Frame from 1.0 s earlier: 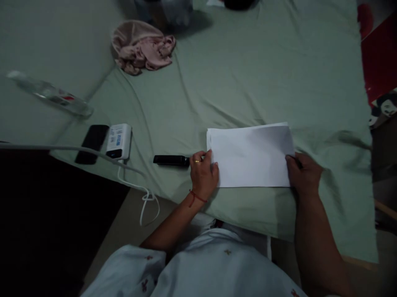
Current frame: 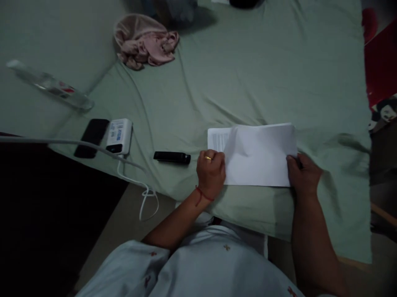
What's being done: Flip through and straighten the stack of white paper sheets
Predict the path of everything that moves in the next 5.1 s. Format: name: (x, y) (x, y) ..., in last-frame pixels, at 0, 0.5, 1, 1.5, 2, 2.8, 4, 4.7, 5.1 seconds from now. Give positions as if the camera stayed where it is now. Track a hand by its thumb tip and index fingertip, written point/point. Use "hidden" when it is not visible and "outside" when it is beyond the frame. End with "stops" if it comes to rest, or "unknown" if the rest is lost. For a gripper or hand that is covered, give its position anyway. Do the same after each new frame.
stack of white paper sheets: (254, 155) (249, 156) (253, 155) (269, 156) (260, 155) (254, 175) hidden (261, 154) (267, 159)
left hand: (220, 158)/(224, 159) (210, 154)/(212, 153) (220, 151)/(204, 136) (222, 154)/(221, 150) (224, 157)/(219, 156) (228, 170)/(220, 178) unknown
right hand: (288, 158)/(288, 158) (285, 158)/(297, 145) (286, 159)/(288, 151) (293, 167)/(299, 164) (293, 165)/(292, 168) (276, 154)/(278, 134) (288, 174)/(294, 160) (287, 175)/(291, 168) unknown

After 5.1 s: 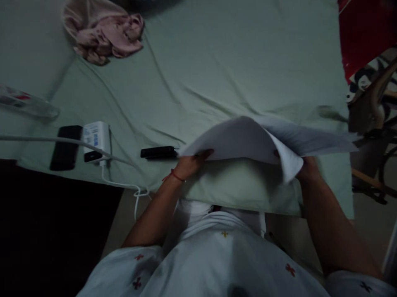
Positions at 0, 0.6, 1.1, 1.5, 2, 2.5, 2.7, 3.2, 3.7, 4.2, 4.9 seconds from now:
stack of white paper sheets: (254, 142) (247, 132) (248, 133) (244, 138) (238, 143) (225, 135) (222, 131) (218, 125) (211, 127) (247, 142) (241, 142)
left hand: (212, 153)/(207, 154) (217, 156)/(214, 163) (219, 162)/(215, 165) (220, 165)/(213, 169) (203, 159)/(201, 162) (184, 164)/(176, 163) (179, 168)/(169, 165) (176, 165)/(168, 148) (169, 168)/(169, 150) (198, 156)/(197, 152) (206, 153)/(205, 155)

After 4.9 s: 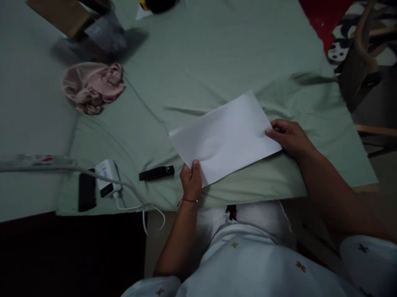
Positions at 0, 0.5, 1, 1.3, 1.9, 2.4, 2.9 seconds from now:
stack of white paper sheets: (227, 138) (227, 126) (232, 135) (238, 127) (238, 127) (237, 124) (238, 123)
left hand: (196, 159)/(199, 161) (202, 161)/(197, 161) (198, 158)/(199, 162) (200, 160)/(199, 160) (195, 160)/(196, 168) (197, 159)/(199, 164) (203, 162)/(200, 161)
right hand: (264, 132)/(264, 131) (268, 126)/(270, 125) (267, 127)/(273, 128) (271, 120)/(280, 125) (271, 121)/(281, 125) (271, 122)/(277, 123) (273, 120)/(276, 120)

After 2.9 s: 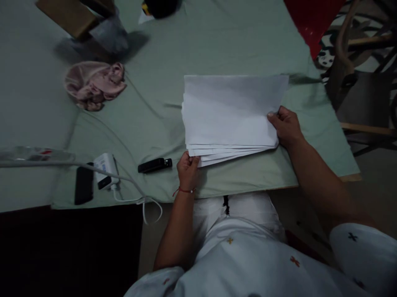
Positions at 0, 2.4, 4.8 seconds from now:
stack of white paper sheets: (232, 117) (229, 136) (220, 129)
left hand: (200, 154)/(197, 154) (197, 146)/(191, 141) (189, 174)/(183, 170)
right hand: (265, 114)/(267, 116) (263, 122)/(259, 124) unknown

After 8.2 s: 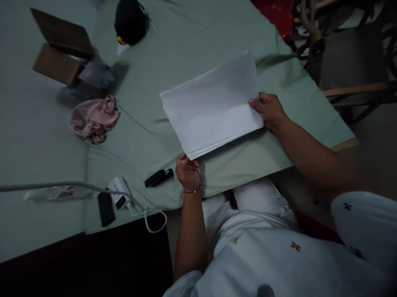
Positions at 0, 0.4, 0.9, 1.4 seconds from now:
stack of white paper sheets: (213, 107) (212, 108) (212, 111) (211, 115)

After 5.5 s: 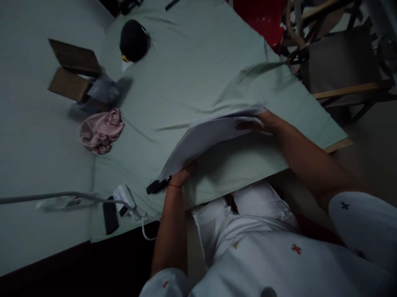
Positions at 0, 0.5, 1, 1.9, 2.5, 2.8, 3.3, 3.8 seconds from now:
stack of white paper sheets: (211, 136) (204, 125) (207, 130) (198, 131) (199, 132) (197, 130) (194, 129) (196, 132)
right hand: (235, 127)/(235, 119) (236, 113)/(238, 121) (235, 113)/(235, 115) (225, 151)/(218, 132) (226, 147)/(229, 139) (231, 134)/(234, 127) (233, 125)/(233, 114) (236, 139)/(236, 129)

